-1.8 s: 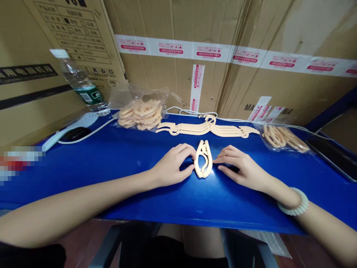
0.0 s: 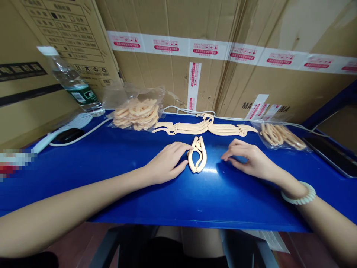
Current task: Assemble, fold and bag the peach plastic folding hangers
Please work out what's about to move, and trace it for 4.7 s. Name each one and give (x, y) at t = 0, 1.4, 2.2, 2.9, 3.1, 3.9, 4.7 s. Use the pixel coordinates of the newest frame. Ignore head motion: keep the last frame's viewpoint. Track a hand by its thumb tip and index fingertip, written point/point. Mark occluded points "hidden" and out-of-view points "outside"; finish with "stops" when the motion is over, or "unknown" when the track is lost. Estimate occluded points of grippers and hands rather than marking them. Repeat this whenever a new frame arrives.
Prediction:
right hand: (229, 158)/(222, 161) (233, 152)/(227, 154) (235, 150)/(231, 151) (238, 145)/(237, 151) (241, 142)/(245, 152) (234, 141)/(247, 152) (240, 136)/(241, 149)

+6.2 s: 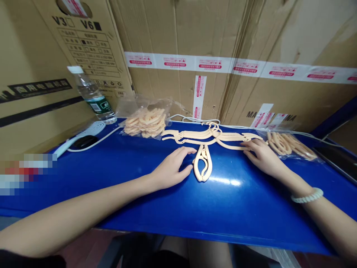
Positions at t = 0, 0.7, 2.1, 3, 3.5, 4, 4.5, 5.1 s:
peach plastic folding hanger: (215, 138) (236, 117) (210, 135) (215, 175) (209, 163) (212, 159) (215, 169) (219, 164)
left hand: (190, 165)/(197, 153) (186, 150)/(186, 140) (189, 151)/(192, 143) (197, 157)/(191, 143) (199, 162)/(194, 149) (201, 170)/(206, 152) (202, 180)/(212, 156) (201, 188)/(209, 177)
right hand: (243, 150)/(240, 146) (255, 140)/(255, 136) (250, 146)/(243, 141) (239, 152)/(244, 154) (227, 173)/(214, 162) (229, 170)/(217, 159) (230, 173)/(217, 166) (227, 176)/(217, 159)

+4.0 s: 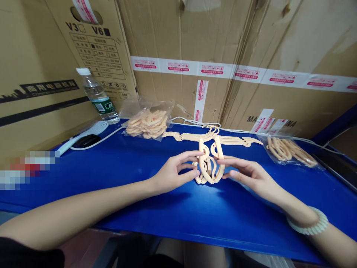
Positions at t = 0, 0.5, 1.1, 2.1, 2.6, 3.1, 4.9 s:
peach plastic folding hanger: (202, 170) (202, 170) (201, 162) (198, 160) stops
peach plastic folding hanger: (211, 162) (214, 172) (219, 167) (214, 163) stops
left hand: (200, 173)/(205, 155) (201, 183)/(211, 159) (200, 190)/(208, 180) (192, 172)/(201, 160) (184, 165)/(194, 168) (182, 161)/(190, 159) (187, 160)/(189, 158)
right hand: (228, 174)/(217, 162) (229, 177)/(216, 169) (226, 179)/(217, 163) (220, 176)/(217, 164) (221, 175)/(217, 164) (224, 173)/(216, 167) unknown

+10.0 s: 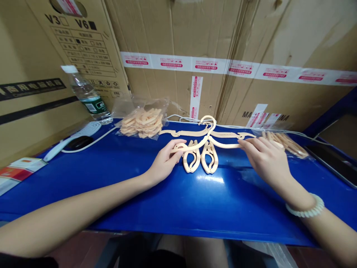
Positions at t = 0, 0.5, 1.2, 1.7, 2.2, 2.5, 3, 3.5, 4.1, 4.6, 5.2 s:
peach plastic folding hanger: (192, 158) (192, 158) (192, 158) (192, 158) (192, 158) (192, 158) (192, 158) (192, 158) (189, 154) (189, 155) (187, 152)
peach plastic folding hanger: (209, 159) (209, 159) (209, 159) (209, 159) (209, 159) (209, 159) (209, 159) (209, 159) (206, 156) (204, 153) (204, 153)
peach plastic folding hanger: (208, 136) (207, 133) (210, 154) (202, 162) (208, 157) (208, 157) (211, 160) (228, 157) (223, 158) (222, 156) (220, 154)
left hand: (184, 150)/(186, 143) (184, 148)/(186, 141) (186, 149)/(185, 137) (193, 156)/(188, 136) (196, 169)/(204, 152) (195, 167)/(203, 149) (195, 173)/(204, 148) (197, 185)/(208, 162) (199, 191)/(206, 166) (190, 169)/(198, 155) (190, 164)/(196, 152)
right hand: (246, 147)/(237, 144) (244, 149)/(235, 137) (241, 144)/(240, 135) (219, 171)/(210, 165) (221, 173)/(209, 156) (221, 176)/(210, 154) (224, 175)/(212, 158) (230, 172)/(223, 153) (227, 176)/(218, 153) (225, 172)/(217, 152) (222, 170)/(217, 153)

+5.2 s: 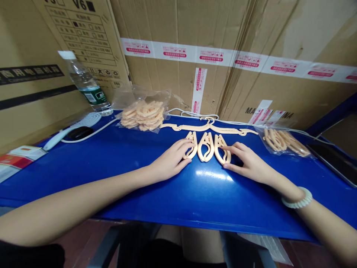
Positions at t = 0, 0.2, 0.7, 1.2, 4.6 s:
left hand: (191, 158)/(198, 147) (191, 158)/(197, 147) (190, 156)/(191, 142) (190, 157)/(192, 144) (183, 141)/(185, 139)

